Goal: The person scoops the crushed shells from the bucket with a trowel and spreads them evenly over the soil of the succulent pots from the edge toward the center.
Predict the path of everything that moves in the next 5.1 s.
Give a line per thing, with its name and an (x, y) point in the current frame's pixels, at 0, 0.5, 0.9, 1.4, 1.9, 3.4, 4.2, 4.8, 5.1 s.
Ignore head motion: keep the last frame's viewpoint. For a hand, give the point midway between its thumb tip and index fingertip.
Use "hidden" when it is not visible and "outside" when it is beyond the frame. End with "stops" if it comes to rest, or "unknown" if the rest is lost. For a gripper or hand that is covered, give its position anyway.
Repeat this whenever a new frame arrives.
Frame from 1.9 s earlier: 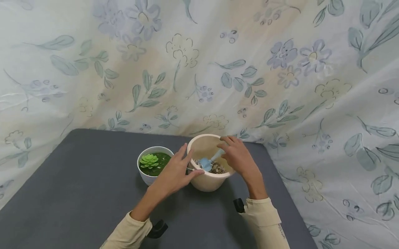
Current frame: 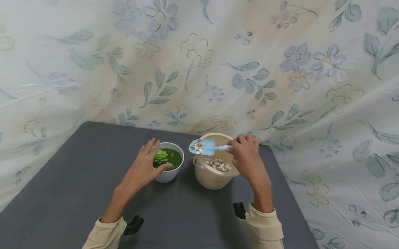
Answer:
light blue trowel: (210, 147) (190, 155) (180, 162) (170, 162) (170, 158) (225, 157) (220, 157) (226, 152) (229, 152)
left hand: (166, 154) (158, 159) (160, 160) (158, 159) (157, 158) (209, 158) stops
right hand: (229, 149) (208, 154) (197, 162) (188, 158) (191, 157) (235, 152) (228, 159) (238, 153) (243, 153)

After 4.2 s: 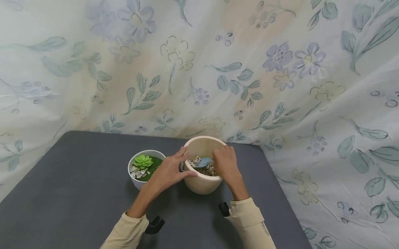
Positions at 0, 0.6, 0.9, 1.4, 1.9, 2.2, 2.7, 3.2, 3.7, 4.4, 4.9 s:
light blue trowel: (207, 161) (212, 155) (215, 155) (217, 151) (194, 151) (176, 152) (155, 159) (149, 157) (166, 149) (219, 150) (211, 159)
left hand: (195, 164) (195, 164) (194, 164) (189, 160) (155, 159) (143, 162) (140, 166) (139, 166) (140, 165) (146, 158) (195, 161)
right hand: (215, 162) (225, 155) (230, 156) (234, 154) (210, 151) (193, 150) (170, 155) (164, 152) (186, 147) (233, 148) (218, 153)

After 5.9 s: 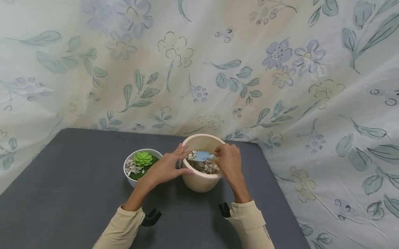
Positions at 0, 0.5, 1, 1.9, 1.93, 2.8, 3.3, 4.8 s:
light blue trowel: (205, 156) (211, 152) (216, 152) (185, 151) (183, 151) (150, 159) (144, 158) (218, 152)
white pot with green succulent: (142, 167) (142, 167) (142, 167) (142, 167) (142, 167) (141, 171) (140, 173) (135, 172)
left hand: (192, 162) (193, 161) (190, 160) (143, 162) (142, 162) (135, 164) (135, 165) (135, 155)
right hand: (217, 156) (225, 152) (231, 153) (201, 150) (200, 150) (163, 154) (157, 155) (230, 151)

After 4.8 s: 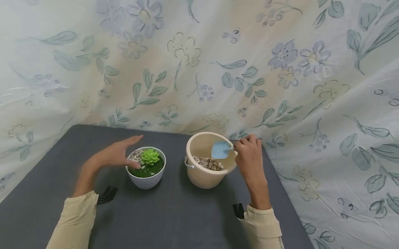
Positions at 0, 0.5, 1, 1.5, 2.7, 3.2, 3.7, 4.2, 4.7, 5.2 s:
light blue trowel: (224, 149) (214, 157) (213, 158) (208, 157) (216, 151) (218, 149) (205, 146) (185, 147) (168, 150) (152, 155)
left hand: (144, 151) (194, 154) (197, 158) (197, 158) (196, 157) (191, 154) (166, 152) (146, 154) (135, 159) (136, 164)
right hand: (236, 148) (221, 151) (223, 152) (219, 156) (229, 153) (232, 151) (220, 148) (200, 148) (183, 149) (165, 151)

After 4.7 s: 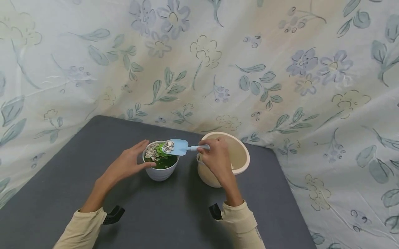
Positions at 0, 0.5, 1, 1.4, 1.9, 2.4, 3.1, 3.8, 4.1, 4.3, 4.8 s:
light blue trowel: (184, 147) (169, 150) (164, 145) (170, 141) (203, 140) (239, 147) (222, 155) (223, 158) (217, 158) (218, 157) (224, 154)
left hand: (152, 154) (152, 158) (152, 158) (150, 157) (149, 153) (172, 142) (211, 162) stops
right hand: (199, 147) (181, 148) (179, 144) (183, 141) (219, 143) (252, 146) (230, 154) (233, 157) (229, 156) (233, 157) (232, 154)

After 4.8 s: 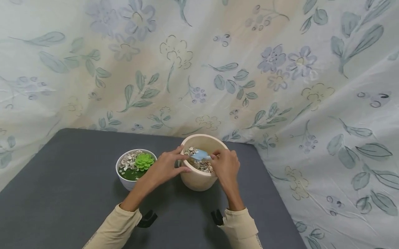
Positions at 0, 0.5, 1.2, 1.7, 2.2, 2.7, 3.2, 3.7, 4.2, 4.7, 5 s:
light blue trowel: (204, 156) (213, 153) (210, 150) (195, 148) (172, 148) (150, 155) (139, 156) (136, 152) (186, 142) (214, 151) (207, 155)
left hand: (192, 166) (191, 164) (189, 161) (156, 157) (130, 163) (122, 167) (124, 167) (124, 168) (122, 165) (160, 155) (184, 160)
right hand: (212, 155) (226, 155) (227, 152) (212, 151) (188, 149) (166, 153) (148, 154) (149, 153) (202, 146) (227, 150) (214, 152)

